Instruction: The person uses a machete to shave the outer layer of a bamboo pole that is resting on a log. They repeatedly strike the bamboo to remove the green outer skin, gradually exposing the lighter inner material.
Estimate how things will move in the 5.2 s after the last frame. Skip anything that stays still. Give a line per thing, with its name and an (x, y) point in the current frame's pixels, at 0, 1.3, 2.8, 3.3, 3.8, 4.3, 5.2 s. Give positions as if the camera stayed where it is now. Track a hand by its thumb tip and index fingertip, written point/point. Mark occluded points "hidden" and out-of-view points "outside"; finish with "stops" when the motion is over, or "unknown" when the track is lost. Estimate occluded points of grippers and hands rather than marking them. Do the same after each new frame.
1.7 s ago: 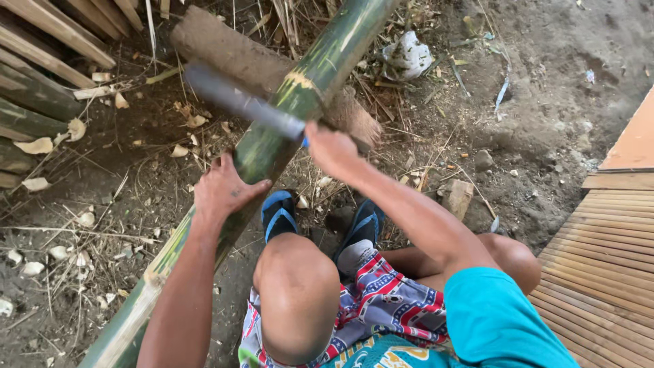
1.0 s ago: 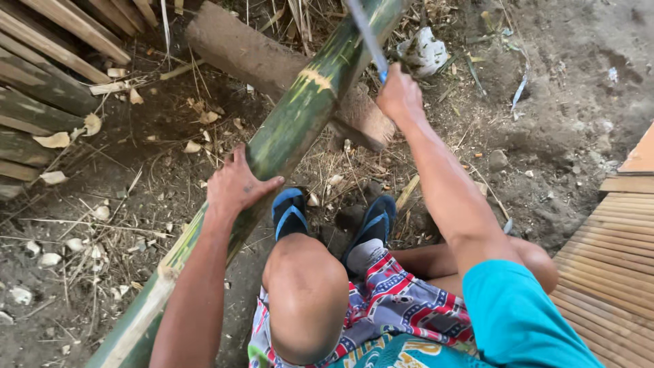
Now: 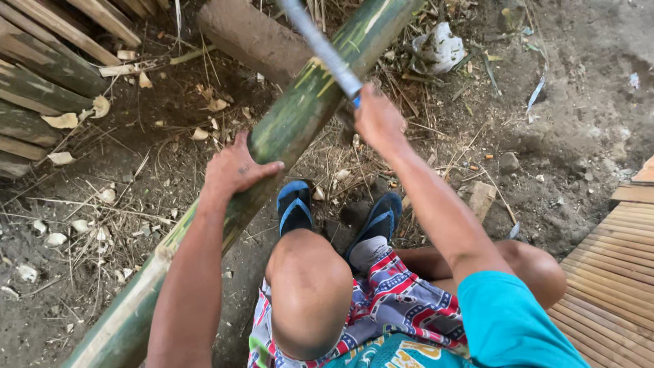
machete with blue handle: (327, 55) (305, 76) (303, 78) (262, 116) (275, 121) (266, 122) (275, 105)
green bamboo pole: (250, 164) (253, 177) (251, 169) (250, 170) (240, 178) (233, 177) (225, 176)
left hand: (281, 169)/(240, 134) (292, 184)/(248, 139) (284, 177)/(243, 133) (282, 178)/(235, 128) (282, 170)/(235, 123) (275, 168)/(229, 126) (267, 162)/(229, 126)
right hand: (363, 105)/(365, 106) (348, 126)/(350, 111) (355, 113)/(355, 123) (320, 146)/(322, 134) (350, 121)/(347, 116) (328, 130)/(329, 130) (336, 126)/(338, 124)

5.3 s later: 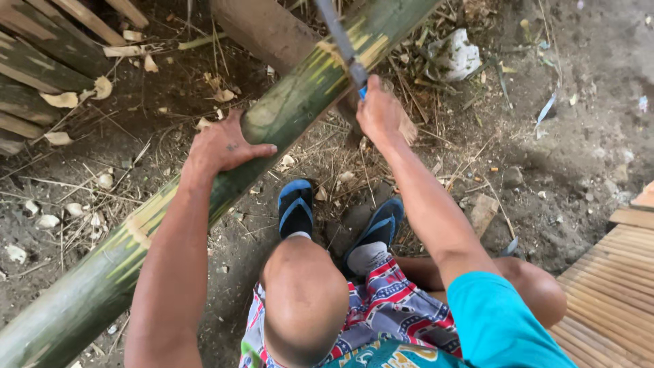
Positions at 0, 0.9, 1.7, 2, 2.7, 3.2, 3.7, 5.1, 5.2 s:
machete with blue handle: (342, 43) (422, 30) (406, 43) (424, 35) (283, 84) (359, 69) (275, 105) (391, 45) (428, 39)
green bamboo pole: (227, 162) (241, 160) (300, 147) (309, 135) (252, 161) (261, 168) (254, 168) stops
left hand: (273, 153)/(237, 112) (283, 164)/(242, 110) (349, 122)/(322, 63) (387, 88)/(355, 43) (239, 166)/(205, 121) (286, 185)/(260, 116) (293, 179)/(252, 123) (287, 181)/(249, 123) (288, 179)/(251, 122)
right hand: (363, 102)/(365, 94) (411, 72)/(424, 69) (387, 79)/(396, 90) (398, 74)/(407, 88) (302, 155)/(316, 139) (377, 121)/(395, 113) (332, 133)/(335, 113) (405, 91)/(417, 77) (423, 84)/(436, 74)

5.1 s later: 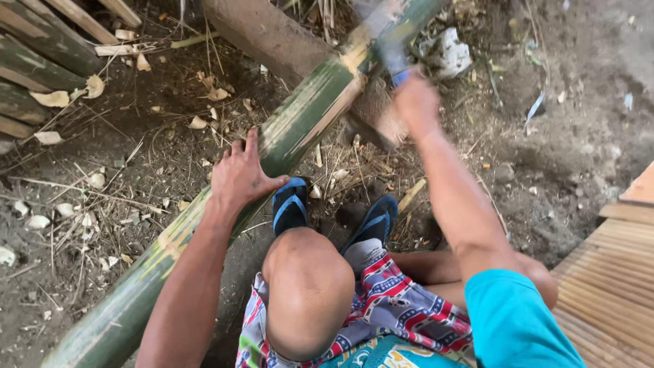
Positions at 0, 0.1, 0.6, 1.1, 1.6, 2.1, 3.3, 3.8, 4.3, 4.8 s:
machete with blue handle: (388, 46) (425, 40) (335, 57) (374, 46) (339, 45) (363, 27) (330, 51) (309, 63) (286, 65) (314, 53)
green bamboo pole: (255, 169) (256, 171) (248, 171) (247, 168) (253, 167) (264, 169) (226, 168) (226, 165) (221, 163) (219, 163)
left hand: (288, 184)/(249, 126) (288, 182)/(250, 125) (283, 181)/(246, 126) (284, 180)/(247, 124) (291, 180)/(256, 124) (296, 183)/(258, 125) (275, 165)/(239, 105) (275, 164)/(240, 103) (275, 162)/(238, 101) (271, 158)/(237, 104)
right hand: (403, 92)/(414, 78) (421, 85)/(434, 75) (366, 109)/(372, 102) (402, 96)/(410, 87) (377, 88)/(381, 76) (397, 74)/(400, 72) (357, 97)/(361, 85) (354, 111)/(352, 101) (345, 111)/(346, 104) (313, 104)/(338, 97)

